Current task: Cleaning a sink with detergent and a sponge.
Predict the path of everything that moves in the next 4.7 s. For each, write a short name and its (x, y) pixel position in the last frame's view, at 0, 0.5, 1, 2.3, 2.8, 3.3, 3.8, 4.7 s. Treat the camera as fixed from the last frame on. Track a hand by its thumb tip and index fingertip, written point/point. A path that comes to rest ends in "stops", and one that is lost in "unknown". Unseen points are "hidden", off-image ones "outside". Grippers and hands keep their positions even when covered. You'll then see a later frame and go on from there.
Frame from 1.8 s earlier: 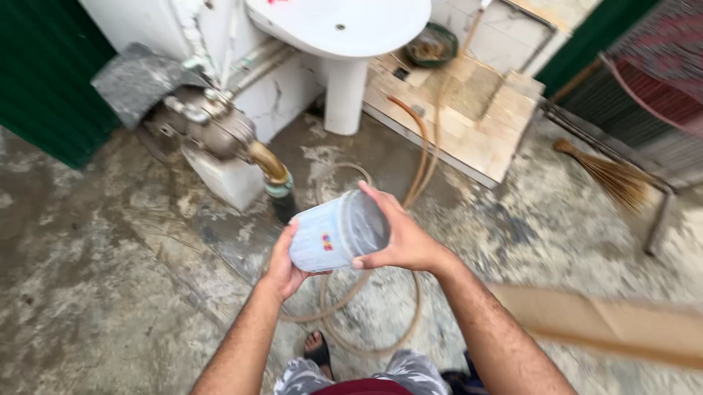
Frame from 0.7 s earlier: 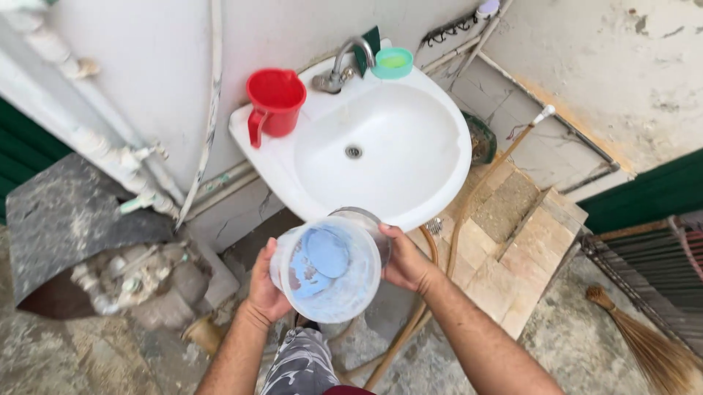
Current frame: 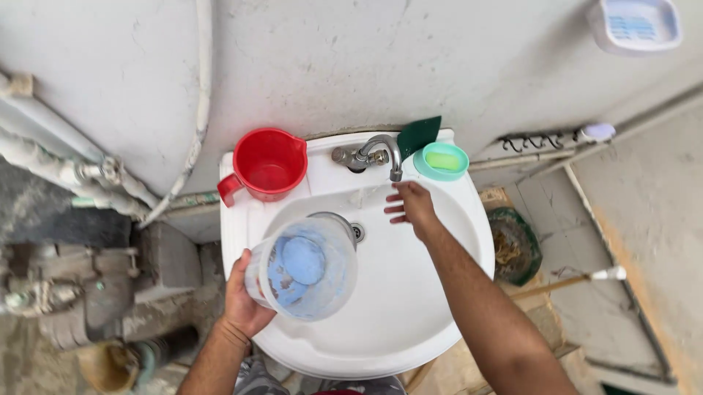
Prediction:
translucent plastic detergent container: (302, 269) (305, 289) (290, 299) (281, 315) (281, 317) (294, 328) (262, 317) (213, 345)
round grey container lid: (332, 230) (318, 246) (298, 251) (280, 267) (285, 272) (297, 288) hidden hidden
round blue detergent scoop: (302, 259) (306, 282) (289, 292) hidden hidden hidden (300, 315) (302, 261)
left hand: (243, 251)/(285, 245) (249, 301)/(284, 278) (232, 325)/(263, 293) (231, 303)/(260, 280) (234, 300)/(266, 294) (251, 305)/(279, 308) (204, 312)/(243, 304) (140, 372)/(194, 338)
right hand: (400, 185)/(392, 187) (380, 165)/(375, 159) (380, 180)/(375, 180) (304, 314)/(300, 302) (311, 320)/(297, 311) (289, 340)/(276, 329) (317, 302)/(325, 299) (317, 252)/(325, 251)

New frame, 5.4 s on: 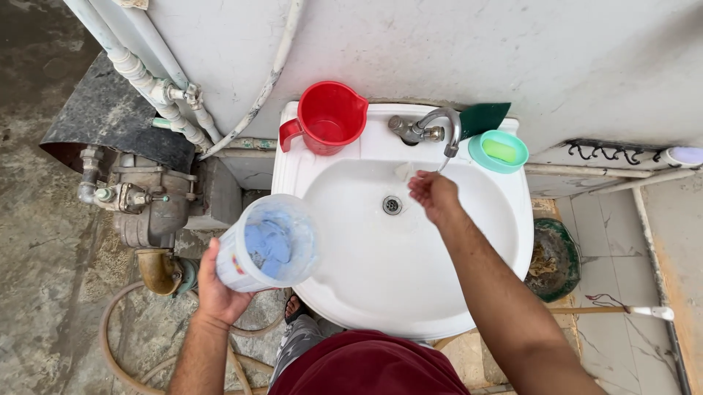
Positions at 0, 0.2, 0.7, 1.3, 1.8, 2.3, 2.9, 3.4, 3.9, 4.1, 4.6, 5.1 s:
translucent plastic detergent container: (268, 245) (259, 240) (297, 238) (303, 245) (306, 257) (297, 246) (281, 268) (273, 269) (214, 246) (213, 251) (246, 243) (286, 260)
round grey container lid: hidden (283, 200) (315, 196) (320, 201) (323, 209) (300, 203) hidden hidden hidden hidden hidden hidden
round blue detergent scoop: (270, 242) (257, 238) (298, 233) (300, 241) (303, 247) hidden hidden hidden (342, 199) (339, 209) (382, 253) hidden
metal tap knob: (436, 134) (436, 134) (433, 136) (429, 134) (429, 132) (420, 134) stops
left hand: (209, 239)/(253, 231) (196, 238)/(238, 229) (242, 227)/(278, 224) (246, 238)/(280, 230) (245, 244)/(286, 238) (246, 230)/(275, 214) (240, 240)/(271, 255) (233, 239)/(266, 254) (151, 236)/(198, 237) (150, 241)/(194, 243) (186, 225)/(228, 228) (256, 221)/(283, 242)
right hand: (428, 177)/(416, 175) (389, 181)/(377, 184) (433, 124)/(432, 127) (433, 119)/(426, 141) (445, 126)/(432, 135) (332, 236)/(335, 227) (285, 271)/(273, 266) (282, 278)/(271, 265) (354, 200)/(360, 205) (350, 212)/(355, 217) (392, 255)/(395, 254) (301, 265)/(298, 263)

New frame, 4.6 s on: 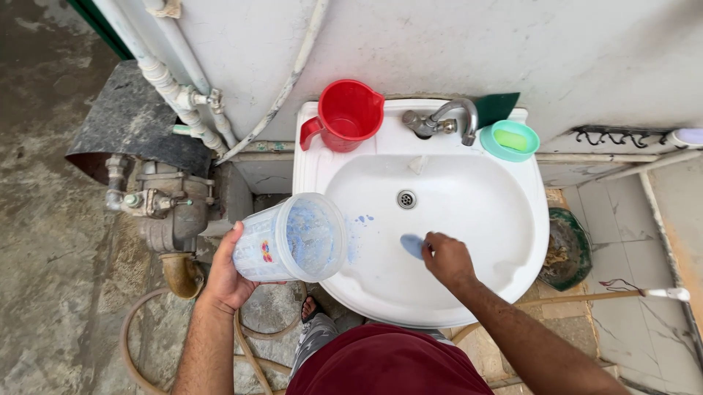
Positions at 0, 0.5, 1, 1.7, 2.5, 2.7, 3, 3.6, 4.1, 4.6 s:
translucent plastic detergent container: (290, 239) (327, 255) (331, 264) (274, 236) (339, 257) (351, 254) (353, 228) (352, 219) (374, 141) (370, 97)
round grey container lid: hidden hidden hidden hidden (372, 222) (391, 226) (408, 210) (395, 203) (428, 125) (376, 76)
round blue detergent scoop: (414, 246) hidden hidden (394, 240) (335, 249) (349, 250) hidden hidden hidden hidden
left hand: (236, 223)/(270, 225) (299, 217)/(321, 238) (305, 225)/(321, 244) (226, 217)/(261, 226) (288, 229)/(327, 232) (299, 229)/(339, 229) (308, 217)/(335, 222) (318, 211)/(316, 192) (364, 196)/(336, 136) (355, 150)/(328, 106)
right hand: (425, 247)/(427, 246) (348, 257)/(345, 255) (331, 274)/(319, 262) (405, 237)/(410, 235) (424, 199)/(416, 203) (398, 234)/(394, 233) (408, 219)/(425, 225) (382, 227)/(391, 165) (427, 138)/(402, 126) (356, 124)/(383, 65)

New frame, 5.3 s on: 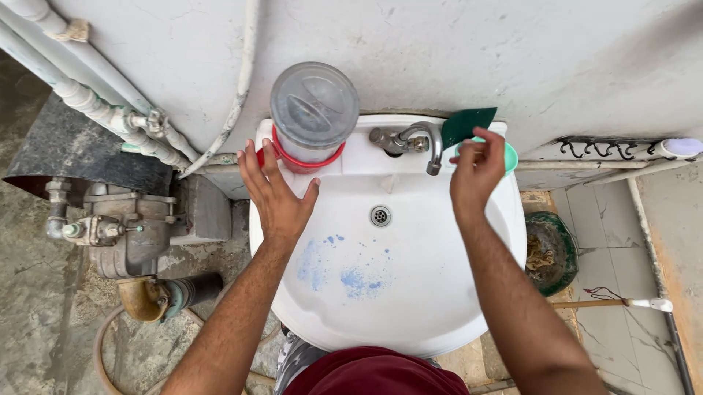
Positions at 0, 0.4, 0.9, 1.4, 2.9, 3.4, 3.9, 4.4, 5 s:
dark green scouring pad: (467, 124) (466, 129) (453, 149) (350, 237) (374, 255) (401, 267) (416, 253) (314, 230) (335, 235)
left hand: (314, 182)/(266, 142) (323, 218)/(308, 193) (322, 244)/(318, 223) (286, 266)/(288, 244) (285, 267)/(289, 242) (290, 265)/(293, 241) (289, 264)/(292, 238) stops
right hand: (473, 140)/(479, 130) (452, 135)/(453, 120) (433, 171)/(439, 160) (344, 244)/(350, 231) (347, 262)/(352, 236) (372, 271)/(379, 246) (401, 255)/(427, 236) (306, 234)/(328, 213) (329, 243)/(337, 220)

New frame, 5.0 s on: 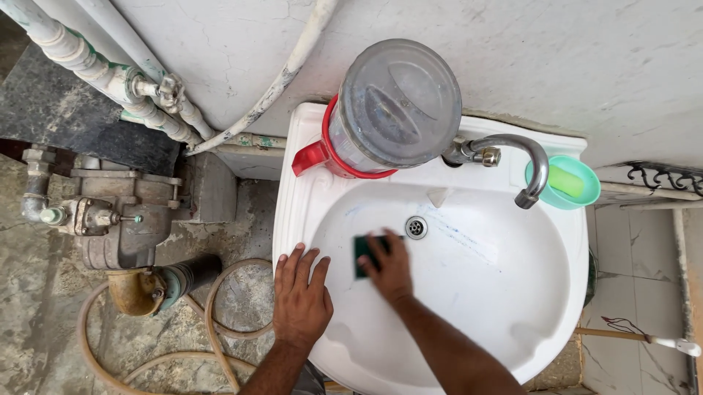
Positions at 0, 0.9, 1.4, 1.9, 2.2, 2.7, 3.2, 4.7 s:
dark green scouring pad: (373, 255) (345, 285) (352, 306) (355, 329) (478, 320) (509, 254) (362, 214) (363, 205)
left hand: (317, 285)/(324, 259) (316, 281)/(325, 256) (319, 285)/(328, 259) (330, 284)/(335, 268) (340, 307)/(344, 291) (364, 313)/(357, 293) (369, 306)/(363, 288) (366, 316)/(361, 290)
right hand: (362, 259)/(373, 233) (333, 293)/(334, 268) (348, 313)/(346, 287) (341, 336)/(342, 298) (441, 325)/(451, 293) (472, 261)/(489, 231) (336, 225)/(365, 191) (365, 216)/(358, 197)

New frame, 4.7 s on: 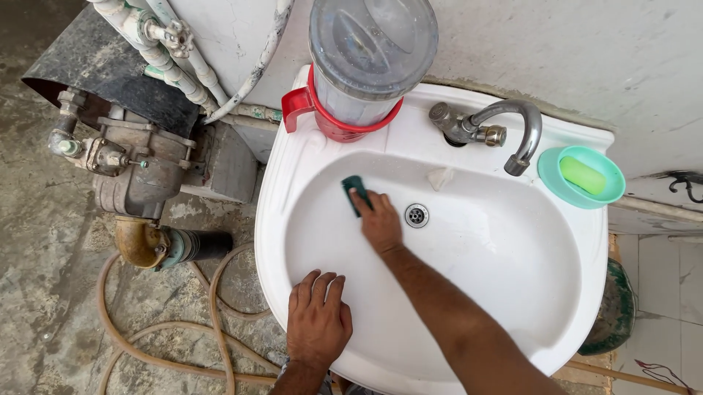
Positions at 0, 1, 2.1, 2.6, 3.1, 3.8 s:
dark green scouring pad: (358, 195) (305, 263) (358, 325) (360, 341) (451, 261) (389, 222)
left hand: (340, 304)/(338, 277) (342, 294)/(324, 266) (342, 292)/(342, 275) (342, 292)/(342, 276) (345, 297)/(345, 281) (349, 294)/(339, 271)
right hand: (359, 207)/(353, 186) (303, 279)/(308, 270) (352, 315)/(361, 306) (355, 327)/(364, 329) (453, 250)/(472, 237) (388, 213)/(387, 208)

